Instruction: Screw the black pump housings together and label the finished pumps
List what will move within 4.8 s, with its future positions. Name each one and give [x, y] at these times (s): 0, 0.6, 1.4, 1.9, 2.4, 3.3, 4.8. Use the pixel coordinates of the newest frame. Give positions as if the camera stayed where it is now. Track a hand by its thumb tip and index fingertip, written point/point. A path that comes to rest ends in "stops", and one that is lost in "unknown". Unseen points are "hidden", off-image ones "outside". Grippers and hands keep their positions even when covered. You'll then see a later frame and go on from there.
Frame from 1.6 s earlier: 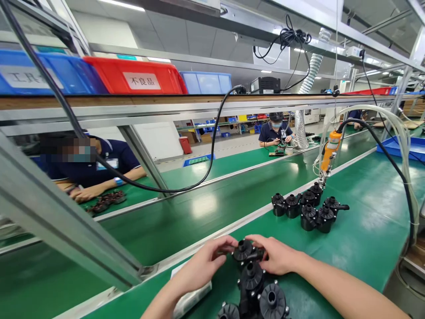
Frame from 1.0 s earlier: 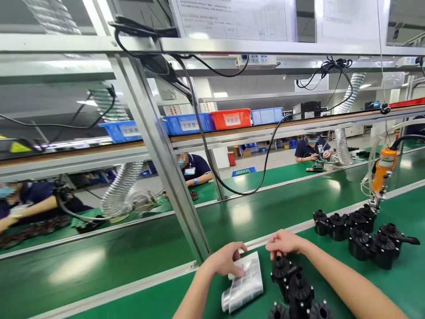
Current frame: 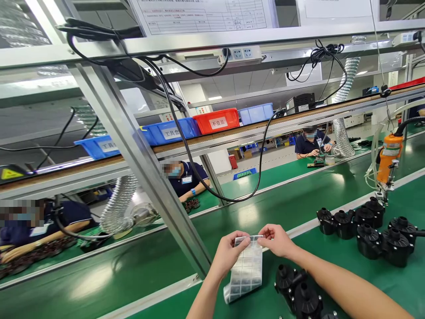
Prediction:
label backing sheet: [246, 269] [248, 267] [254, 264] [254, 267] [252, 260] stops
black pump housing: [326, 221] [326, 221] [326, 221] [326, 221] [341, 215] [304, 237] [310, 241]
small white label: hidden hidden hidden [267, 225] [283, 229] [316, 237] [313, 242]
small white label: hidden hidden hidden [267, 205] [284, 205] [317, 204] [314, 205]
small white label: hidden hidden hidden [273, 199] [290, 199] [325, 198] [317, 203]
left hand: [252, 238]/[249, 241] [252, 233]/[250, 242] [253, 231]/[249, 244] [257, 238]/[253, 228] [284, 238]/[297, 249] [301, 234]/[312, 240] [305, 235]/[318, 240]
right hand: [257, 242]/[258, 238] [260, 238]/[258, 240] [262, 234]/[261, 215] [272, 227]/[275, 201] [321, 209]/[320, 184] [320, 233]/[326, 202] [318, 240]/[321, 207]

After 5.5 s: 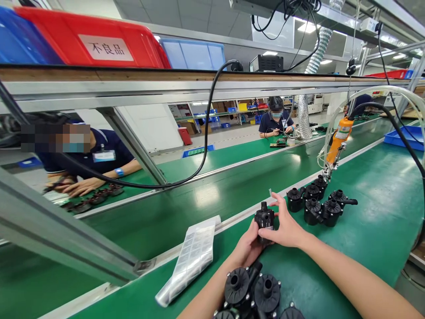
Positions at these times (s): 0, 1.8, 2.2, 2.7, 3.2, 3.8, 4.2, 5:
black pump housing: [266, 223] [285, 265] stops
black pump housing: [295, 198] [257, 224] [259, 224] [256, 224] [263, 227] [246, 255] stops
black pump housing: [313, 211] [313, 211] [313, 211] [313, 211] [313, 211] [287, 219] [261, 225] [257, 220]
small white label: [270, 191] [261, 226] [263, 228] [260, 227] hidden hidden hidden hidden
small white label: hidden [264, 198] [263, 198] [264, 195] [264, 198] [284, 185] [270, 190] [259, 223]
left hand: [256, 222]/[267, 215] [269, 235]/[256, 212] [270, 235]/[258, 212] [269, 234]/[256, 212] [248, 222]/[247, 207] [257, 227]/[261, 213] [254, 222]/[262, 211] [251, 218]/[258, 211]
right hand: [264, 230]/[273, 195] [264, 221]/[266, 202] [264, 223]/[265, 201] [265, 225]/[266, 199] [269, 239]/[263, 200] [286, 207]/[284, 188] [268, 202]/[271, 195] [259, 218]/[262, 224]

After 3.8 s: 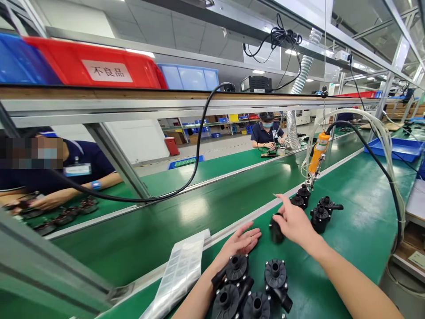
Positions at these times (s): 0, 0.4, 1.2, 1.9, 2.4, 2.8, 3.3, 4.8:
label backing sheet: [181, 272] [181, 272] [181, 272] [181, 272] [181, 272] [176, 285] [156, 315] [153, 314]
black pump housing: [278, 229] [253, 237] [248, 231] [250, 232] [257, 251] [255, 253] [255, 253] hidden
small white label: [275, 195] [262, 200] [250, 235] [252, 239] hidden hidden hidden hidden
left hand: [249, 239]/[253, 224] [246, 234]/[254, 222] [243, 230]/[250, 222] [244, 235]/[251, 224] [199, 243]/[194, 229] [180, 261]/[167, 239] [152, 298]/[157, 258] [169, 272]/[167, 270]
right hand: [278, 217]/[275, 198] [260, 212]/[263, 205] [251, 229]/[253, 235] [252, 238]/[256, 219] [262, 271]/[254, 245] [274, 259]/[256, 243] [245, 237]/[240, 235] [191, 252]/[188, 251]

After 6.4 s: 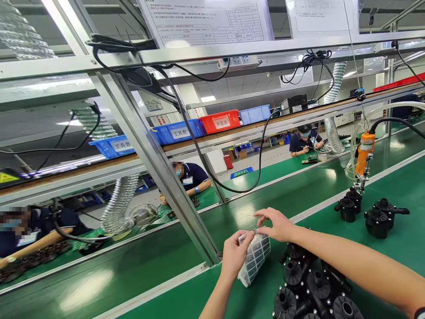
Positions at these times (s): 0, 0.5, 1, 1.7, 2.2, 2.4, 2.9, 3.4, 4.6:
label backing sheet: [255, 257] [256, 254] [260, 255] [256, 255] [257, 254] [256, 255] [260, 235] stops
black pump housing: [347, 210] [347, 210] [347, 210] [347, 210] [347, 210] [347, 210] [347, 210] [340, 203] [310, 214]
left hand: [253, 231]/[252, 236] [251, 230]/[249, 240] [262, 239]/[258, 231] [256, 233]/[255, 243] [254, 233]/[253, 231] [256, 235]/[256, 236] [257, 234]/[256, 225] [299, 203]/[293, 196] [308, 213]/[303, 194]
right hand: [258, 229]/[254, 218] [261, 225]/[257, 212] [262, 224]/[258, 201] [261, 239]/[254, 212] [261, 236]/[256, 210] [261, 235]/[257, 210] [295, 190]/[291, 174] [337, 196]/[338, 174] [325, 207]/[335, 181]

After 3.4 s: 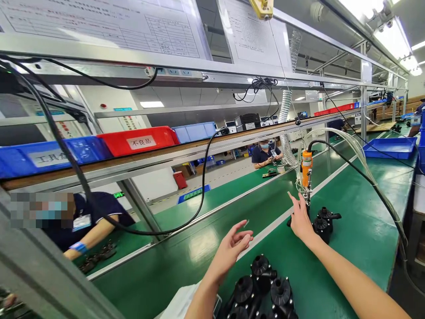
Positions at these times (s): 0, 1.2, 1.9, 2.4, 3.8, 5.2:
black pump housing: [294, 222] [262, 243] [264, 243] [265, 244] [240, 252] hidden
black pump housing: hidden hidden hidden hidden [295, 226] [265, 244]
small white label: hidden [266, 245] [266, 247] [265, 247] [245, 261] hidden
small white label: hidden [271, 201] [271, 202] [271, 202] [279, 202] hidden
left hand: [250, 235]/[247, 224] [257, 247]/[257, 221] [259, 249]/[259, 222] [260, 249]/[259, 223] [238, 262]/[232, 229] unknown
right hand: [290, 216]/[290, 193] [273, 237]/[282, 205] [273, 241]/[279, 209] [274, 242]/[279, 210] [292, 227]/[281, 204] [263, 254]/[281, 213]

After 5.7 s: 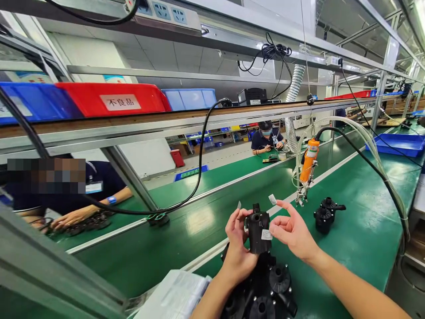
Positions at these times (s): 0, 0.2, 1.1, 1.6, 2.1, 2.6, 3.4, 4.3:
black pump housing: [258, 231] [260, 232] [261, 232] [267, 235] hidden hidden hidden hidden
black pump housing: [323, 220] [323, 220] [323, 220] [323, 220] [323, 220] [320, 221] [259, 230] [261, 232]
small white label: [239, 206] [243, 206] [245, 206] [252, 210] [254, 201] [251, 200] [267, 229] [263, 238]
left hand: [267, 239]/[240, 211] [269, 240]/[244, 212] [267, 240]/[245, 212] [267, 245]/[252, 215] [265, 240]/[253, 204] [265, 239]/[250, 203] [253, 232]/[257, 209] [258, 235]/[258, 209]
right hand: [270, 226]/[275, 204] [269, 229]/[276, 203] [267, 230]/[278, 203] [258, 243]/[272, 203] [289, 231]/[280, 204] [320, 210]/[323, 188] [275, 225]/[276, 234] [266, 234]/[271, 238]

